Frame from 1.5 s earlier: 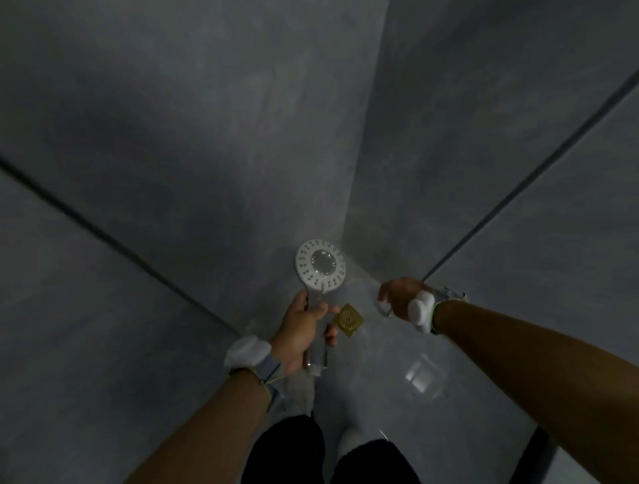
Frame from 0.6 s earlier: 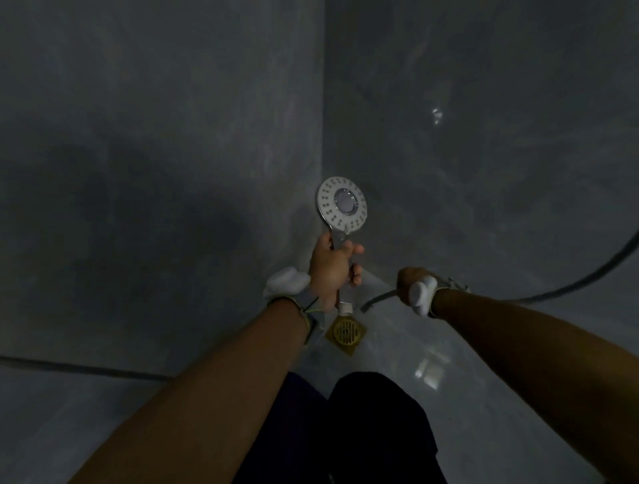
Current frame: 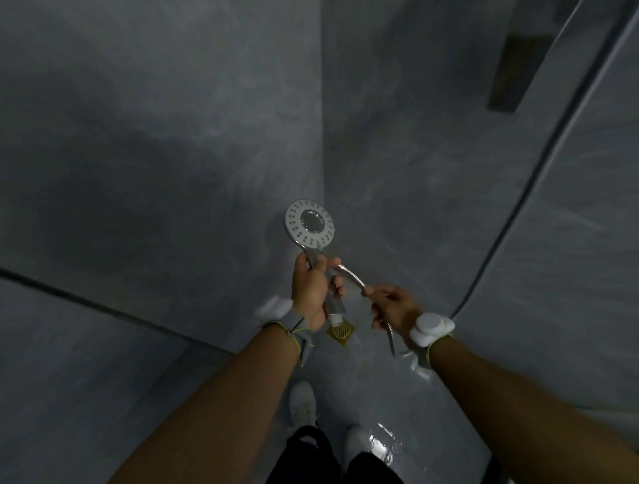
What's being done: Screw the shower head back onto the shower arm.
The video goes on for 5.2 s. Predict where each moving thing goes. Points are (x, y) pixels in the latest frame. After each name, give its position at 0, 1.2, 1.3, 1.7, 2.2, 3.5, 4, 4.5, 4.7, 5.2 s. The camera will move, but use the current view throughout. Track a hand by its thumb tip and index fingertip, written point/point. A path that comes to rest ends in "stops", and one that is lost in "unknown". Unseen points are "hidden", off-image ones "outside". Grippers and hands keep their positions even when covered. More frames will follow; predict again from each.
chrome handheld shower head: (313, 242) (270, 205) (271, 201) (273, 196) (283, 168) (286, 149) (296, 146) (303, 146) (305, 149) (304, 151)
flexible metal shower hose: (489, 259) (502, 238) (493, 220) (484, 205) (526, 212) (500, 218) (483, 211) (504, 214) (504, 214) (483, 217)
left hand: (320, 257)/(324, 255) (292, 219)/(284, 213) (295, 217)/(288, 208) (299, 209)/(296, 200) (301, 174)/(330, 196) (303, 154)/(328, 179) (312, 153)/(334, 181) (321, 154)/(342, 182) (322, 155)/(343, 184) (322, 160)/(344, 187)
right hand: (365, 289)/(362, 297) (373, 306)/(366, 290) (375, 301)/(372, 281) (380, 289)/(378, 271) (373, 276)/(364, 290) (364, 260)/(343, 286) (353, 276)/(346, 275) (355, 285)/(358, 283) (361, 277)/(344, 286) (357, 296)/(362, 286)

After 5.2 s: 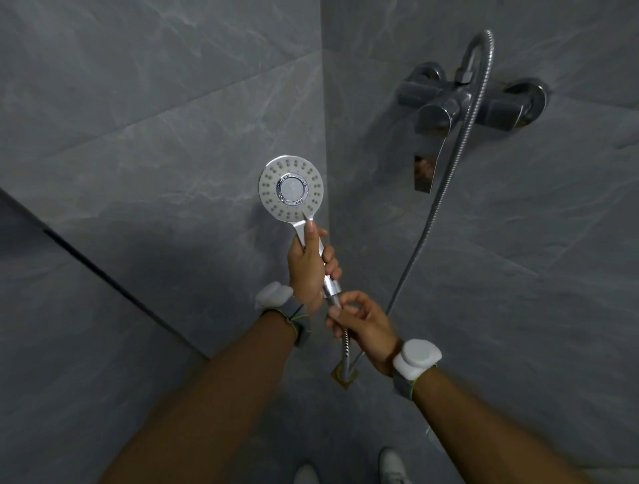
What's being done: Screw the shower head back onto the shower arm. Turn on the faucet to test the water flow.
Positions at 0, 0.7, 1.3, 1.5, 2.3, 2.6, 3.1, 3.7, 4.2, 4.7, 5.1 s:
chrome handheld shower head: (300, 215) (297, 217) (308, 208) (309, 209) (314, 213) (316, 218) (349, 247) (386, 276) (402, 300) (400, 306) (394, 322)
flexible metal shower hose: (413, 259) (422, 261) (420, 257) (421, 255) (418, 255) (414, 256) (403, 253) (428, 246) (424, 255) (428, 257) (420, 273)
left hand: (310, 220)/(324, 237) (313, 222)/(322, 237) (325, 219)/(329, 234) (327, 220)/(330, 234) (334, 222)/(331, 240) (335, 232)/(330, 244) (341, 251)/(344, 262) (377, 231)/(363, 249) (433, 171)/(422, 176) (421, 167)/(415, 171) (413, 178)/(415, 188)
right hand: (330, 309)/(336, 304) (326, 309)/(328, 304) (327, 296)/(319, 302) (320, 309)/(321, 300) (320, 293)/(328, 303) (314, 305)/(322, 310) (334, 261)/(338, 263) (370, 293)/(376, 298) (401, 317)/(402, 324) (396, 325)/(400, 335) (392, 342)/(394, 346)

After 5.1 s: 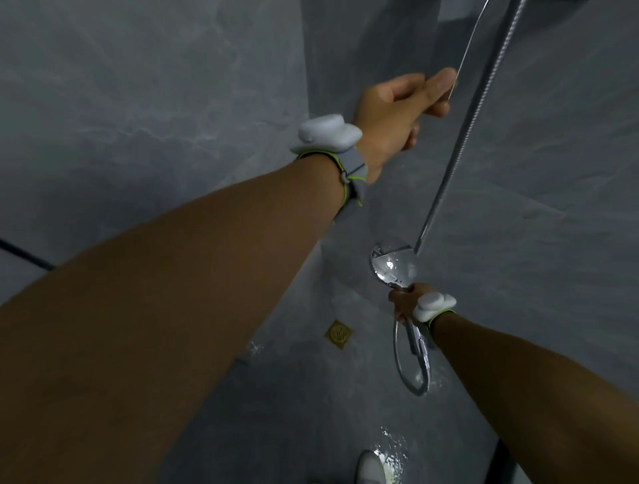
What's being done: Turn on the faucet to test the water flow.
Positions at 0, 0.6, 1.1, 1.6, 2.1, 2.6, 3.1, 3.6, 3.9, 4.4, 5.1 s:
chrome handheld shower head: (399, 279) (395, 284) (380, 289) (388, 285) (383, 287) (400, 259) (388, 212) (345, 89) outside hidden hidden
flexible metal shower hose: (428, 222) (418, 220) (426, 242) (419, 232) (416, 241) (426, 201) (424, 190) (391, 246) (354, 263) (381, 123) hidden
chrome faucet lever: (454, 45) (448, 58) (443, 70) (444, 76) (448, 75) (467, 26) (467, 26) (467, 26) (467, 26) (467, 26) hidden
left hand: (439, 81)/(438, 99) (436, 85)/(436, 103) (433, 91)/(437, 107) (430, 95)/(437, 108) (429, 100)/(437, 114) (402, 163)/(396, 158) (351, 268)/(350, 266) (373, 241)/(366, 229) (392, 169)/(375, 152) outside unknown
right hand: (398, 302)/(401, 307) (390, 301)/(398, 304) (378, 302)/(385, 307) (387, 300)/(395, 305) (384, 302)/(391, 302) (391, 276)/(400, 280) (371, 239)/(369, 232) (320, 134)/(332, 134) (341, 45)/(343, 15) unknown

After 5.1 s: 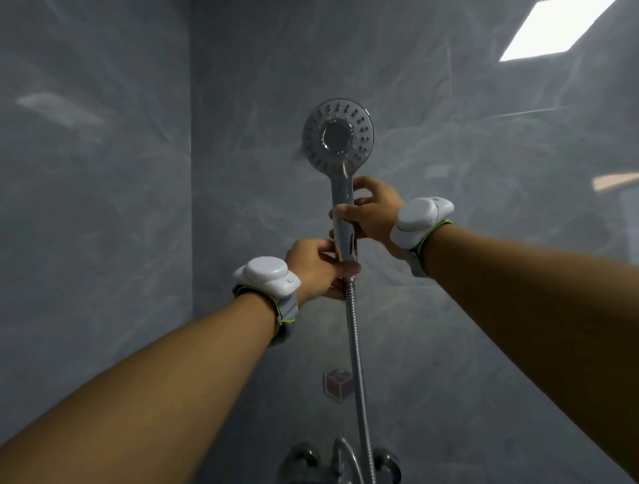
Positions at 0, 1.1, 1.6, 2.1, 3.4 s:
chrome handheld shower head: (340, 171) (331, 34) (329, 18) (319, 38) (310, 22)
flexible metal shower hose: (358, 384) (332, 220) (332, 210) (336, 219) (325, 322)
left hand: (356, 270)/(351, 262) (331, 119)/(330, 112) (332, 103)/(325, 93) (330, 121)/(327, 112) (307, 225)/(313, 243)
right hand: (338, 210)/(346, 192) (328, 54)/(326, 45) (328, 40)/(326, 27) (321, 63)/(323, 42) (340, 223)/(331, 228)

